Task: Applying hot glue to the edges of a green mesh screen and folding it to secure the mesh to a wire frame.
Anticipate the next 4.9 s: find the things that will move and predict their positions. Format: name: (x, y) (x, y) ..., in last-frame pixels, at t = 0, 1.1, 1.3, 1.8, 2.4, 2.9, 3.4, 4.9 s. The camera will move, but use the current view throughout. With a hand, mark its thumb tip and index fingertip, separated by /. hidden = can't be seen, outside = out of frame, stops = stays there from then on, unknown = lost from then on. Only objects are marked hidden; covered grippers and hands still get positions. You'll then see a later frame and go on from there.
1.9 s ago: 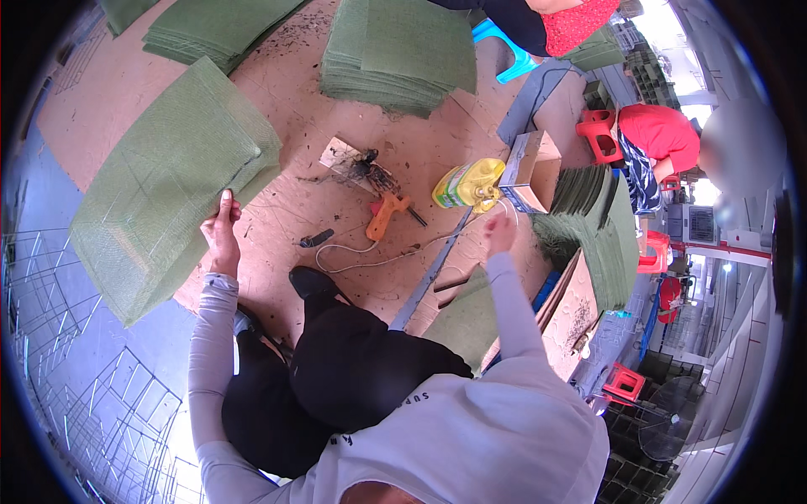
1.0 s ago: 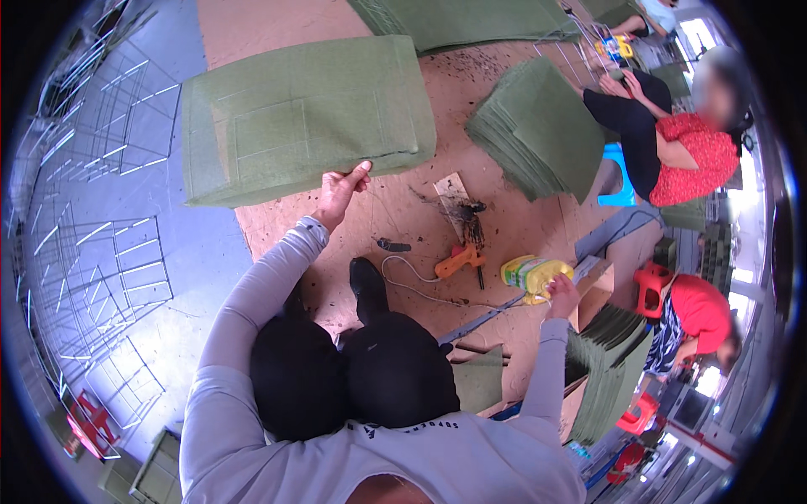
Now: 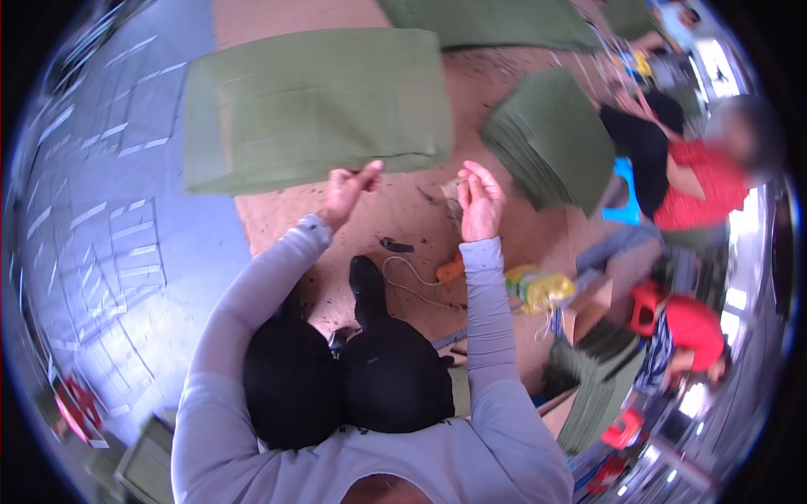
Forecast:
green mesh-covered wire frame: (320, 108) (310, 111) (310, 110) (299, 109) (296, 108) (295, 103) (298, 104) (291, 108)
left hand: (373, 164)/(372, 178) (363, 161)/(363, 170) (373, 158)/(372, 170) (362, 167)/(364, 172) (353, 165)/(346, 160) (362, 158)/(363, 167) (346, 163)/(351, 171) (322, 168)/(323, 180)
right hand: (474, 173)/(465, 166) (547, 294)/(542, 303) (561, 273)/(560, 269) (355, 169)/(381, 117) (340, 193)/(362, 129) (345, 195)/(369, 121) (341, 195)/(357, 124) (326, 194)/(341, 125)

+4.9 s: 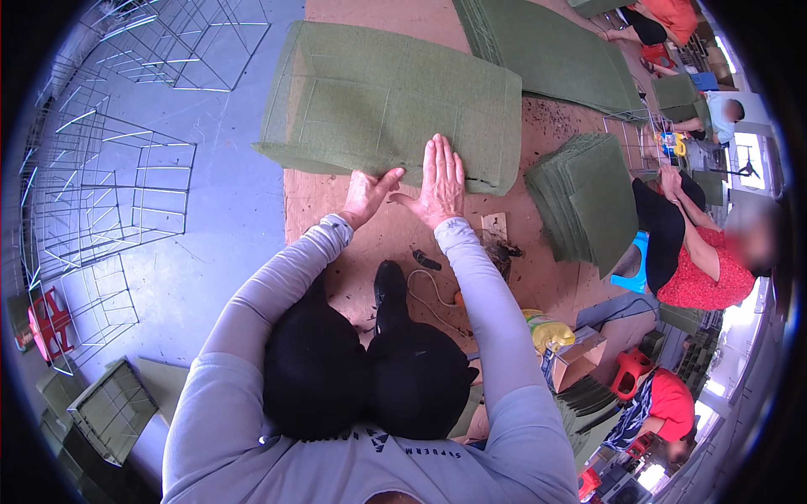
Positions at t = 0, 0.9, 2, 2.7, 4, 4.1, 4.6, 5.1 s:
green mesh-covered wire frame: (391, 107) (391, 108) (395, 105) (392, 108) (398, 104) (391, 105) (390, 107) (412, 136)
orange hot glue gun: (459, 299) (459, 299) (459, 299) (459, 299) (459, 299) (459, 299) (459, 299) (491, 297)
left hand: (401, 172)/(395, 184) (385, 171)/(375, 187) (381, 166)/(378, 172) (376, 164)/(372, 173) (377, 159)/(374, 170) (373, 162)/(373, 172) (259, 137)/(268, 138) (286, 200)/(289, 193)
right hand: (395, 197)/(434, 140) (380, 194)/(413, 136) (373, 189)/(396, 133) (385, 193)/(425, 142) (395, 186)/(432, 142) (403, 187)/(440, 143) (500, 173)/(488, 169) (504, 262)/(496, 270)

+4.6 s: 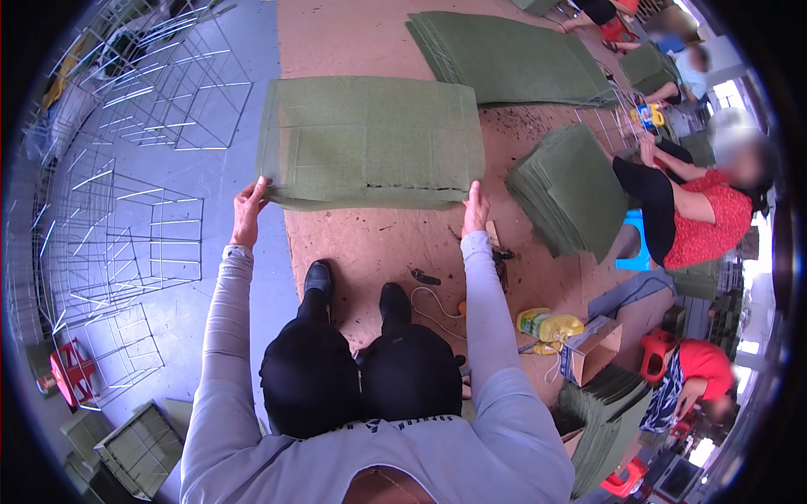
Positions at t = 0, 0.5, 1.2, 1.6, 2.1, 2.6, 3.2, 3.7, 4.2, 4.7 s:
green mesh-covered wire frame: (371, 141) (392, 163) (384, 167) (386, 167) (372, 171) stops
orange hot glue gun: (462, 307) (491, 299) (500, 295) (546, 308) (382, 288) (349, 276) (351, 280) (351, 278) (358, 277) (368, 282)
left hand: (261, 182)/(269, 182) (290, 234)/(293, 228) (288, 240)/(272, 201) (299, 204)/(300, 207) (309, 186)/(309, 180) (313, 182)/(311, 175) stops
right hand: (480, 182)/(471, 181) (506, 268)/(499, 277) (483, 292)/(484, 289) (526, 293)/(534, 277) (385, 292)/(378, 282) (355, 271)/(355, 265) (356, 269)/(357, 262) (355, 271)/(356, 265) (361, 269)/(363, 262) (370, 270)/(372, 261)

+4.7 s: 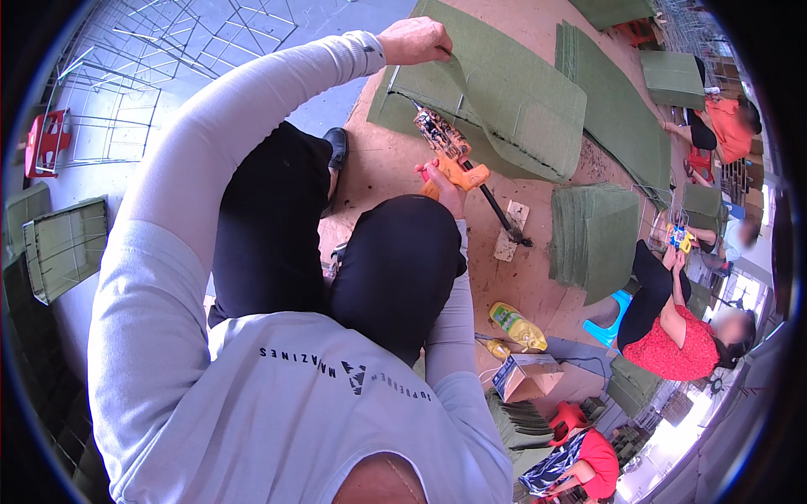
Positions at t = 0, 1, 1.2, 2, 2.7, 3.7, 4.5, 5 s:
orange hot glue gun: (454, 163) (457, 163) (459, 166) (471, 175) (487, 185) (495, 193) (467, 176) (476, 180)
right hand: (431, 165)/(437, 160) (434, 165)/(442, 160) (435, 169)/(445, 162) (447, 177)/(454, 170) (464, 186)/(471, 179) (470, 189)/(478, 185) (442, 176)/(449, 174) (449, 179)/(457, 175)

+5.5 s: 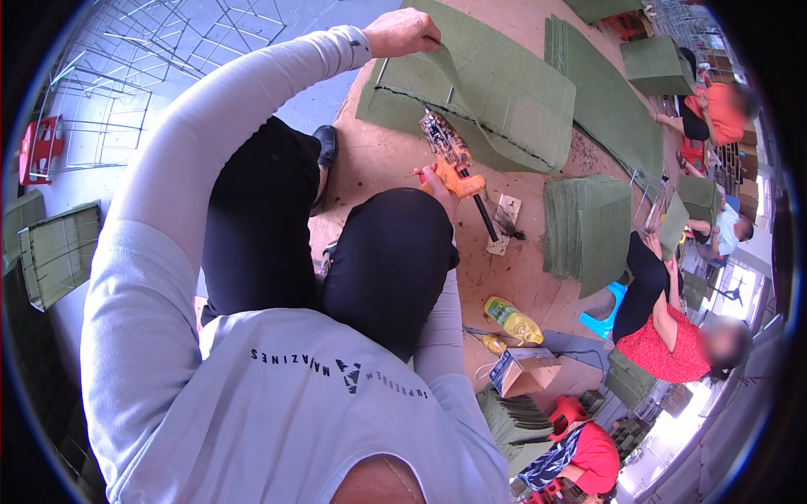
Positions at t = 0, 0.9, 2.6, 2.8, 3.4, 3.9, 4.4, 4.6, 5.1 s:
orange hot glue gun: (454, 168) (472, 177) (487, 188) (479, 182) (468, 175) (455, 168) stops
right hand: (428, 170)/(437, 165) (447, 176)/(456, 170) (460, 184)/(470, 176) (453, 181)/(462, 175) (443, 176)/(452, 170) (432, 172)/(440, 166) (423, 165)/(431, 160) stops

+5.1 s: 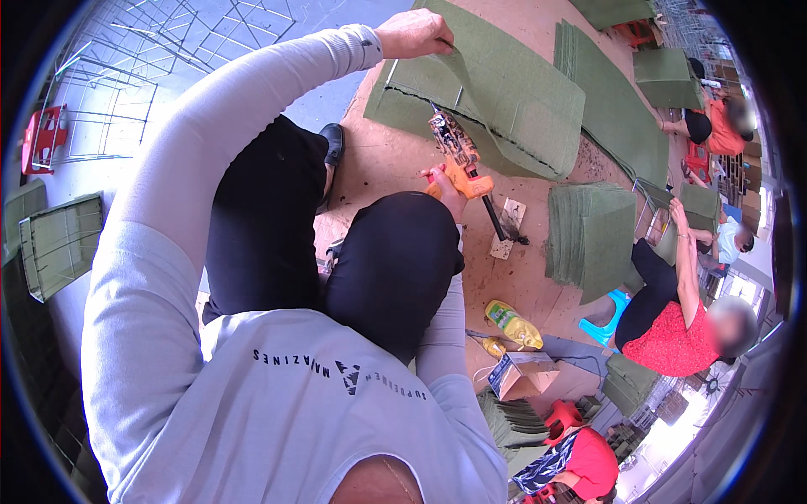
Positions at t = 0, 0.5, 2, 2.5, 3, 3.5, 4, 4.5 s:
green mesh-covered wire frame: (479, 88) (479, 88) (482, 88) (499, 100) (498, 100) (498, 100) (492, 96) (465, 83)
orange hot glue gun: (462, 168) (470, 177) (469, 178) (508, 271) (507, 275) (496, 264) (515, 242) (515, 242)
left hand: (446, 50)/(445, 44) (448, 51)/(447, 45) (436, 59)/(440, 54) (393, 77)/(405, 71) (383, 74)/(396, 69) (385, 74)/(398, 70) (389, 78)/(402, 73) (356, 51)/(353, 35)
right hand: (434, 170)/(443, 165) (443, 179)/(451, 173) (442, 186)/(444, 181) (495, 264)/(497, 257) (496, 272)/(494, 265) (487, 263)/(476, 262) (522, 180)/(542, 173) (525, 182)/(534, 175)

